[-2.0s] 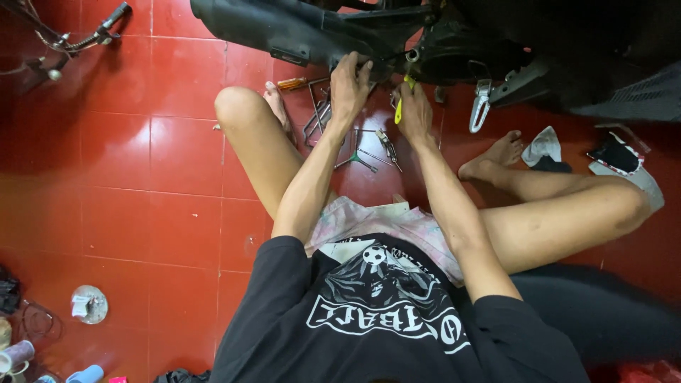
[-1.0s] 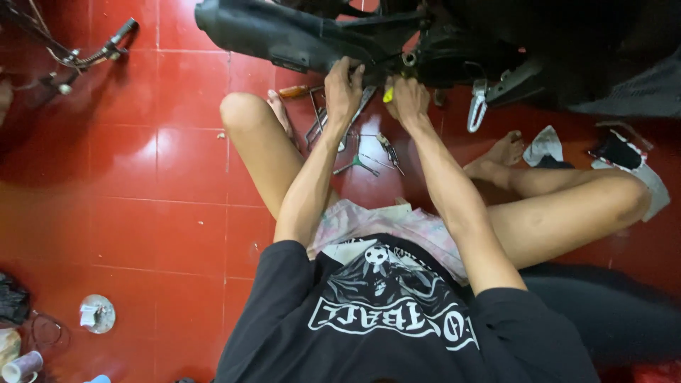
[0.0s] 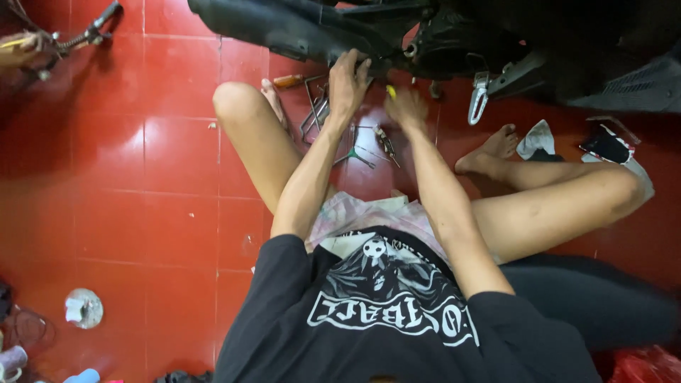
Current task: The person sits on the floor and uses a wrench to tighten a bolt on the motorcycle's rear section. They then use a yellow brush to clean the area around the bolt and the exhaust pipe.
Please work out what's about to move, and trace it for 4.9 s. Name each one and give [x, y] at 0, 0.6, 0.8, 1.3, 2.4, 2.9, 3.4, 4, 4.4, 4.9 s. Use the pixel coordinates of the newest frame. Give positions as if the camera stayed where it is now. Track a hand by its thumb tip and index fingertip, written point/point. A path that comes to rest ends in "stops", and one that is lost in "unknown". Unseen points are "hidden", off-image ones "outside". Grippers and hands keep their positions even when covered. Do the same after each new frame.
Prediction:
yellow brush: [394, 94] [390, 144] [390, 149] [391, 151] [394, 148] [395, 150] [394, 151] stops
left hand: [366, 66]/[365, 60] [382, 69]/[379, 64] [390, 67]/[387, 58] [391, 54]/[384, 57] [383, 59]/[382, 76] [393, 56]/[381, 78] [385, 65]/[382, 53] [392, 56]/[384, 72] [383, 60]/[381, 53] [385, 60]/[384, 53]
right hand: [390, 104]/[392, 94] [383, 144]/[386, 152] [382, 148]/[385, 155] [381, 149]/[381, 153] [381, 141]/[380, 149] [384, 143]/[382, 152] [382, 146]/[380, 153] [382, 144]/[380, 152] [381, 146]/[379, 153] [379, 150]/[379, 154]

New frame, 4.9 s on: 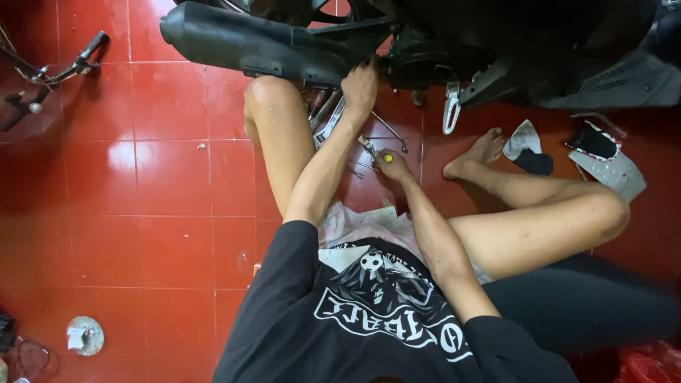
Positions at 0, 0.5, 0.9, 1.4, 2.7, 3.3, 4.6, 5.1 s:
yellow brush: [387, 159] [389, 159] [387, 160] [387, 158] [439, 134] [458, 124] [433, 101] [407, 96]
left hand: [375, 68]/[374, 61] [377, 69]/[374, 62] [380, 59]/[385, 77] [383, 57]/[392, 62] [365, 86]/[358, 90] [362, 99]/[355, 96] [370, 110]/[365, 106] [370, 111]/[368, 106]
right hand: [376, 156]/[376, 160] [377, 155]/[377, 160] [376, 156]/[375, 159] [376, 156]/[375, 159] [433, 122]/[437, 115] [465, 116]/[461, 120] [429, 108]/[425, 114] [405, 112]/[408, 111]

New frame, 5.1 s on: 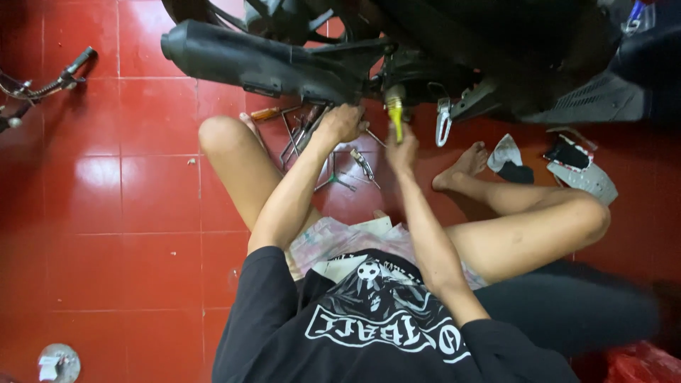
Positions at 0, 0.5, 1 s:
yellow brush: [396, 113] [430, 124] [410, 107]
right hand: [394, 127]/[396, 127] [420, 122]/[426, 122] [400, 119]/[402, 118]

